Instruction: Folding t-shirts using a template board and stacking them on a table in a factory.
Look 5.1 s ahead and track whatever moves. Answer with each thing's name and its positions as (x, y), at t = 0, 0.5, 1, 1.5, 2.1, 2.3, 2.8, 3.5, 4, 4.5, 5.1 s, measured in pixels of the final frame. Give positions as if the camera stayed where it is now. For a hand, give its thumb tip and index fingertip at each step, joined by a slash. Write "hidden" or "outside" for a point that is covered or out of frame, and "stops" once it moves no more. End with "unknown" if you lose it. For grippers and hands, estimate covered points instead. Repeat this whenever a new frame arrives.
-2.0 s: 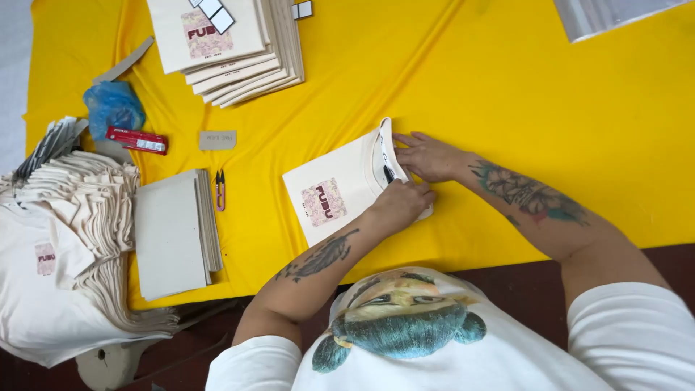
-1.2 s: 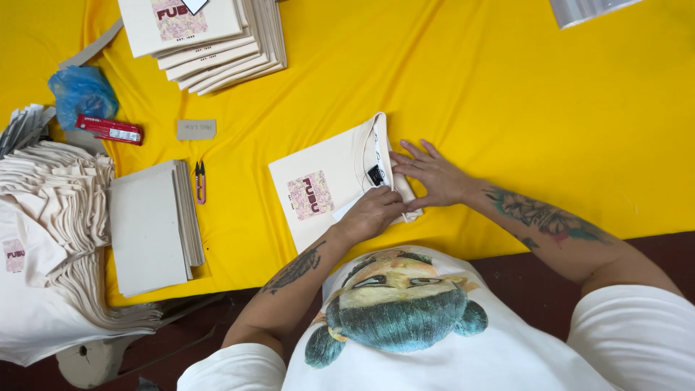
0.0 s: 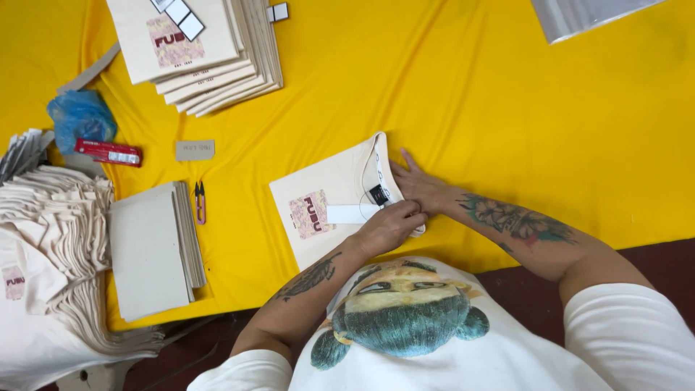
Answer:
folded cream FUBU t-shirt: (339, 202) (339, 202) (342, 196) (337, 194) (340, 204) (341, 205) (327, 156) outside (160, 23) stops
left hand: (421, 221)/(426, 220) (376, 138)/(376, 132) (391, 136)/(399, 128) (364, 158)/(368, 148) (334, 148)/(333, 130) (306, 181)/(296, 165) (253, 158)/(261, 151) (100, 53)/(104, 48) (162, 274)/(167, 271) (67, 320)/(62, 317) (64, 308)/(65, 307)
right hand: (394, 211)/(370, 187) (370, 194)/(361, 167) (372, 185)/(362, 166) (395, 215)/(406, 192) (396, 207)/(387, 183) (377, 217)/(387, 184) (373, 142)/(389, 121) (290, 141)/(293, 134) (305, 243)/(303, 226) (214, 295)/(218, 282) (43, 307)/(5, 300)

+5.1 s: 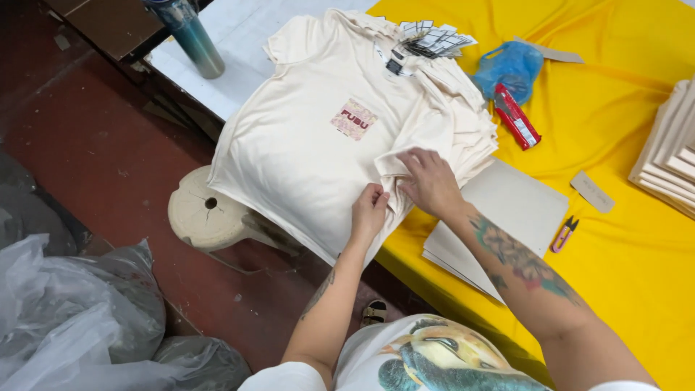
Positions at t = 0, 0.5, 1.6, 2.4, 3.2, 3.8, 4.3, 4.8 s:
cream FUBU t-shirt: (320, 141) (313, 141) outside outside (661, 358) outside outside outside
gray cardboard template sheet: (505, 223) (505, 223) (505, 223) (505, 223) (505, 223) (505, 223) (493, 231) (495, 233)
left hand: (386, 194)/(383, 193) (370, 178)/(362, 161) outside (671, 225)/(659, 222) (564, 356)/(542, 342) (579, 350)/(579, 336) (521, 260)/(513, 240) (520, 250)/(508, 251)
right hand: (402, 186)/(399, 155) (400, 132)/(395, 111) outside outside outside outside outside outside

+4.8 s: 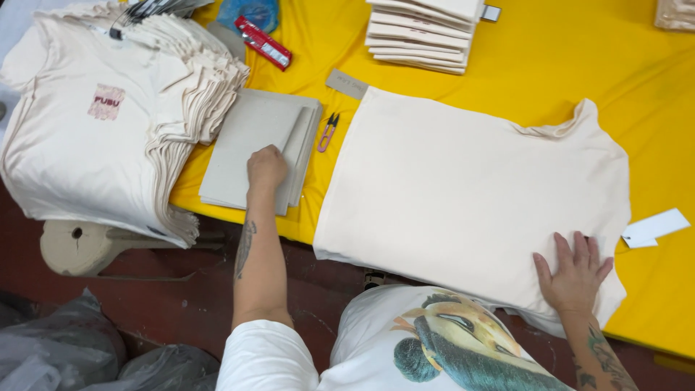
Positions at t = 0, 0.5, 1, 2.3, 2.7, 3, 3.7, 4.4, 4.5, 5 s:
cream FUBU t-shirt: (467, 201) (467, 201) (467, 201) (485, 196) (485, 200) (480, 199) (470, 228) (465, 231) (468, 233) (472, 233)
gray cardboard template sheet: (253, 149) (475, 227) (553, 240) (563, 238) (560, 238) (555, 239) (530, 255) stops
left hand: (273, 155)/(277, 160) (459, 285)/(467, 279) (583, 209)/(586, 200) (633, 193)/(630, 199) (610, 198)/(604, 193) (594, 185)/(611, 171) (534, 247)/(545, 251) (396, 133)/(407, 125) (391, 132)/(400, 128) (340, 156)/(341, 144)
right hand: (537, 256)/(559, 236) (515, 257)/(517, 252) (627, 295)/(622, 289) (554, 229)/(581, 213) (552, 232)/(581, 215) (550, 233)/(577, 217) (597, 243)/(599, 231) (569, 241)/(583, 232) (570, 242)/(583, 229) (590, 238)/(591, 223)

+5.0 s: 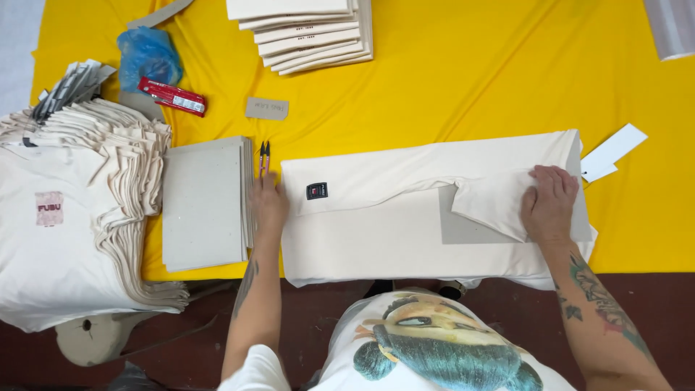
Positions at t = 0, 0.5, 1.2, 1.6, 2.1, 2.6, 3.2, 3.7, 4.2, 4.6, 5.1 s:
cream FUBU t-shirt: (429, 215) (428, 215) (434, 211) (435, 208) (431, 203) (429, 204) (430, 197) stops
left hand: (277, 185)/(274, 174) (288, 163)/(286, 151) (473, 294)/(445, 267) (489, 236)/(494, 241) (503, 199)/(504, 186) (522, 217)/(530, 199) (285, 222)/(286, 211) (286, 209)/(281, 206) (359, 214)/(357, 214) (362, 206)/(363, 209) (433, 177)/(428, 172)
right hand: (536, 188)/(533, 172) (513, 195)/(535, 169) (511, 200)/(537, 162) (514, 200)/(533, 190) (539, 193)/(536, 179) (524, 183)/(530, 176) (548, 175)/(549, 174) (547, 178)/(549, 175) (546, 177)/(549, 177) (544, 176)/(549, 178) (544, 175)/(550, 171)

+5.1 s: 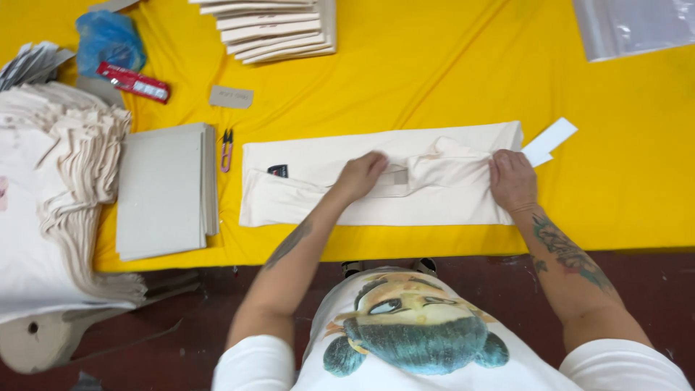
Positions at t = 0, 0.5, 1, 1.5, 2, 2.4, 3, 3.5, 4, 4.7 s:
left hand: (388, 160)/(385, 157) (419, 151)/(423, 143) (455, 162)/(458, 154) (478, 164)/(479, 165) (465, 163)/(473, 146) (452, 195)/(458, 192) (358, 196)/(367, 189) (252, 194)/(223, 180) (260, 193)/(252, 189) (254, 196)/(242, 190)
right hand: (489, 159)/(494, 156) (488, 161)/(495, 160) (491, 157)/(496, 158) (490, 159)/(491, 159) (461, 189)/(463, 177) (475, 183)/(485, 191) (432, 201)/(435, 187) (424, 218)/(424, 210) (384, 235)/(402, 196) (359, 186)/(359, 169)

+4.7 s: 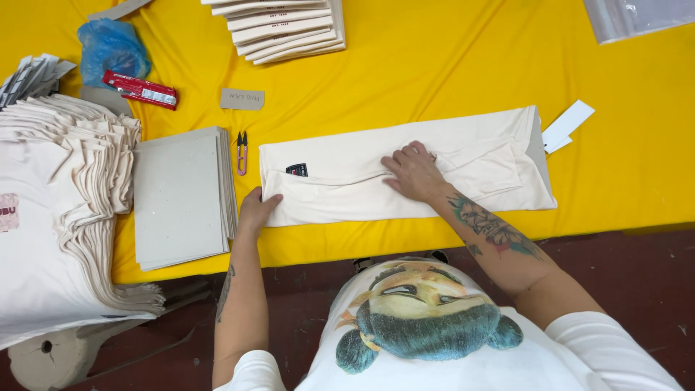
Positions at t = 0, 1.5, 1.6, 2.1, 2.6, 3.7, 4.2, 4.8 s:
cream FUBU t-shirt: (407, 171) (407, 172) (407, 172) (412, 173) (490, 154) (503, 160) (522, 160) (518, 162)
left hand: (282, 195)/(267, 191) (284, 172)/(279, 172) (272, 167)/(266, 160) (294, 188)/(275, 189) (524, 128)/(519, 116) (475, 179)/(473, 160) (491, 199)/(489, 168) (462, 166)/(447, 155)
right hand: (386, 180)/(385, 163) (408, 164)/(415, 164) (409, 161)/(416, 155) (424, 225)/(435, 194) (424, 242)/(426, 213) (563, 185)/(578, 186) (495, 179)/(509, 152) (514, 165)/(542, 142)

